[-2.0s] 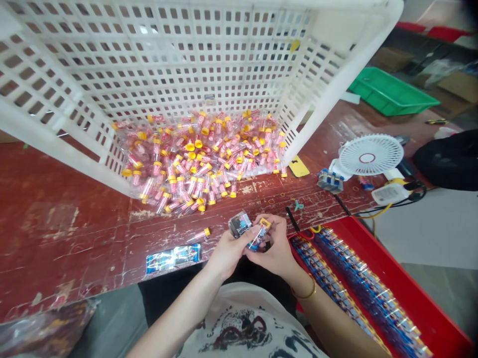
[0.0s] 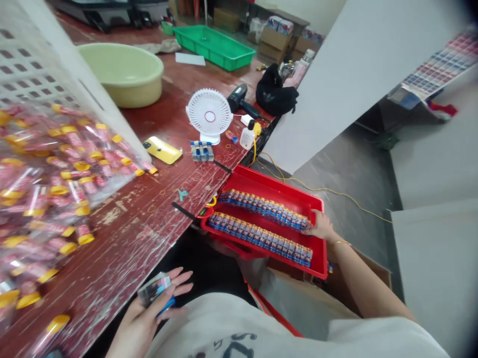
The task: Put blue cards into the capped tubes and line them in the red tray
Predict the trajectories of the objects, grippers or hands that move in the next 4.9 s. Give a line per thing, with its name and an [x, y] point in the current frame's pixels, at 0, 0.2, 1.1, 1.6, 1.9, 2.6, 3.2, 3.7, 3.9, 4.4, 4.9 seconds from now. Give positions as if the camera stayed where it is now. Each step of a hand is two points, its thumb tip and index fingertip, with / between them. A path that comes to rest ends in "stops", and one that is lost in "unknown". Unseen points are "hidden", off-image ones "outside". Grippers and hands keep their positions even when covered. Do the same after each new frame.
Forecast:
stack of blue cards: [157, 292] [146, 298] [73, 317] [70, 319] [71, 318] [80, 313] [78, 316] [88, 293] [89, 291] [87, 296] [162, 285]
yellow-capped tube: hidden hidden [109, 242] [54, 287] [61, 288] [71, 273] [74, 289] [112, 287] [124, 277] [128, 280] [275, 219]
left hand: [179, 282]/[181, 270] [153, 282]/[169, 270] [88, 307]/[107, 290] [99, 303]/[106, 308] [102, 301]/[106, 300] [108, 293]/[114, 304] [109, 297]/[114, 302] [106, 276]/[128, 264] [108, 283]/[130, 267] [114, 285]/[130, 268] [173, 273]/[182, 270]
right hand: [307, 224]/[313, 215] [289, 212]/[296, 199] [117, 231]/[124, 217] [77, 280]/[51, 279] [69, 278]/[73, 275] [90, 268]/[76, 270] [73, 274]/[87, 266] [106, 330]/[108, 269] [117, 310]/[115, 265] [126, 307]/[125, 268] [269, 229]/[276, 212]

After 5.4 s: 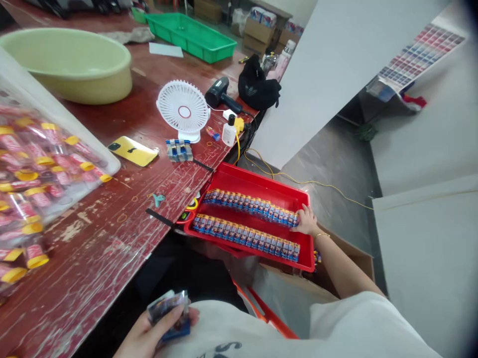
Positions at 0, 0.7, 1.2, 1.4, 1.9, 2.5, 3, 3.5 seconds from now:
stack of blue cards: [169, 313] outside outside outside outside outside outside outside
yellow-capped tube: hidden hidden [40, 268] [18, 274] outside outside [13, 350] [194, 212]
left hand: [185, 304]/[188, 307] outside outside outside outside outside/[16, 338] outside/[24, 347] [14, 350]/[60, 325]
right hand: [292, 229]/[296, 215] [125, 256]/[121, 255] [43, 274]/[30, 269] [17, 276]/[23, 266] outside outside outside [183, 225]/[195, 202]

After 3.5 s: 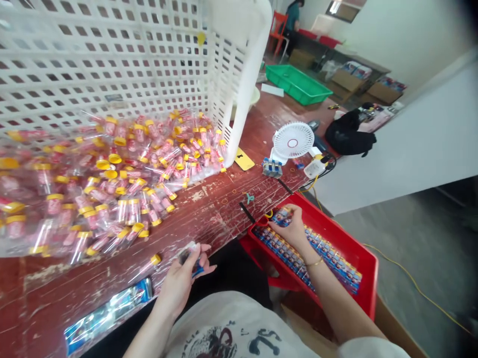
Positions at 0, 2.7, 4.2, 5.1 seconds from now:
stack of blue cards: [191, 259] outside hidden [137, 303]
left hand: [201, 246]/[208, 247] outside [56, 325]/[80, 345] [78, 310]/[103, 286]

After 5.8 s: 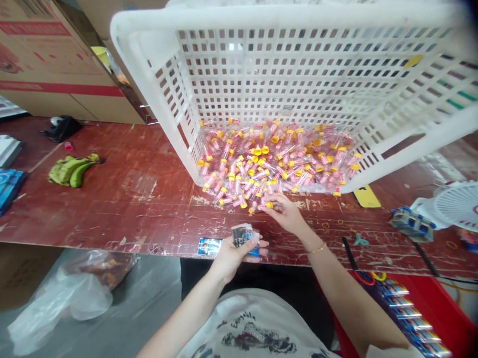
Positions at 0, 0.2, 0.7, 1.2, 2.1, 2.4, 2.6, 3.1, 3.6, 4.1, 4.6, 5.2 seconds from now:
stack of blue cards: [244, 239] [253, 239] [251, 235] [253, 236] [267, 234] [271, 236] [281, 238] [295, 285] [285, 285] [251, 257] [257, 248] [266, 241]
yellow-capped tube: [266, 205] [275, 216] [282, 220] [270, 232] [285, 242] [290, 245] [300, 248] [426, 312] hidden hidden hidden hidden
yellow-capped tube: [246, 234] [246, 234] [246, 234] [246, 234] [246, 234] [246, 234] [246, 234] [246, 234] [246, 234] [257, 230] [282, 234] [279, 244]
left hand: [259, 237]/[261, 236] [266, 236]/[268, 239] [273, 245]/[265, 240] [272, 238]/[273, 239] [290, 241]/[288, 243] [295, 244]/[291, 244] [305, 247]/[300, 243] [310, 288]/[311, 289] [297, 286]/[295, 286] [264, 254]/[262, 255] [279, 257]/[271, 256] [285, 242]/[287, 244]
right hand: [264, 210]/[263, 204] [284, 215]/[286, 208] [288, 224]/[291, 224] [275, 221]/[277, 221] [274, 264]/[286, 233] [280, 265]/[294, 237] [288, 265]/[303, 238] [398, 306]/[430, 309] [391, 288]/[422, 290] [264, 233]/[260, 228] [295, 235]/[296, 234] [274, 268]/[286, 236]

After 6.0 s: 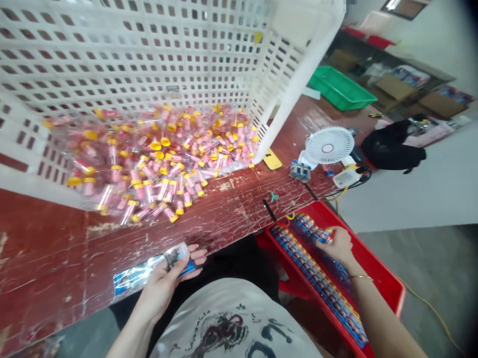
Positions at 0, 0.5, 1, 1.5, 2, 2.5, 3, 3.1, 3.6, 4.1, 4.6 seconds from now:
stack of blue cards: [179, 259] [204, 262] [191, 260] [180, 250] [183, 250] [189, 243] [199, 245] [197, 250] [217, 254] [171, 268] [146, 267]
yellow-capped tube: [326, 237] [317, 229] hidden hidden hidden hidden hidden hidden hidden hidden hidden
yellow-capped tube: hidden hidden [205, 194] [210, 204] [195, 232] [207, 234] [234, 227] [269, 226] [320, 232] hidden hidden
left hand: [189, 254]/[193, 245] [214, 257]/[218, 255] [201, 254]/[206, 251] [196, 250]/[193, 246] [199, 244]/[205, 242] [205, 239]/[210, 237] [209, 238]/[215, 235] [211, 243]/[215, 238] [224, 250]/[226, 249] [180, 259]/[187, 255] [164, 260]/[162, 256]
right hand: [311, 239]/[322, 230] [306, 231]/[319, 222] [206, 197]/[206, 193] [220, 204]/[217, 194] [200, 225]/[202, 220] [199, 257]/[205, 227] [228, 244]/[238, 218] [264, 236]/[276, 217] [310, 236]/[323, 227] [192, 222]/[189, 219] [180, 219]/[177, 210]

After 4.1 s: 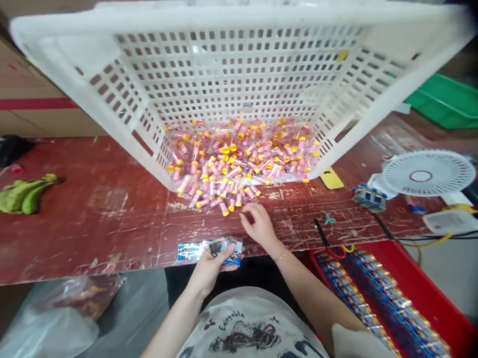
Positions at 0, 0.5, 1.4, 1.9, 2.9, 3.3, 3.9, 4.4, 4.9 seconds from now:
stack of blue cards: [226, 251] [210, 242] [234, 231] [241, 233] [273, 256] [254, 249] [231, 237] [236, 239] [245, 232]
yellow-capped tube: hidden [242, 209] [253, 233] [262, 233] [404, 288] hidden hidden hidden hidden
yellow-capped tube: hidden hidden hidden hidden hidden hidden [272, 208] [259, 220] [258, 236]
left hand: [235, 245]/[238, 244] [225, 241]/[221, 238] [250, 228]/[252, 228] [260, 235]/[259, 234] [284, 257]/[283, 257] [266, 248]/[267, 252] [246, 240]/[243, 237] [255, 244]/[250, 242] [260, 227]/[265, 228]
right hand: [245, 217]/[243, 214] [244, 211]/[242, 203] [243, 252]/[253, 221] [249, 250]/[262, 223] [377, 286]/[403, 284] [333, 237]/[342, 233] [273, 213]/[275, 215] [258, 228]/[268, 217] [259, 243]/[263, 225]

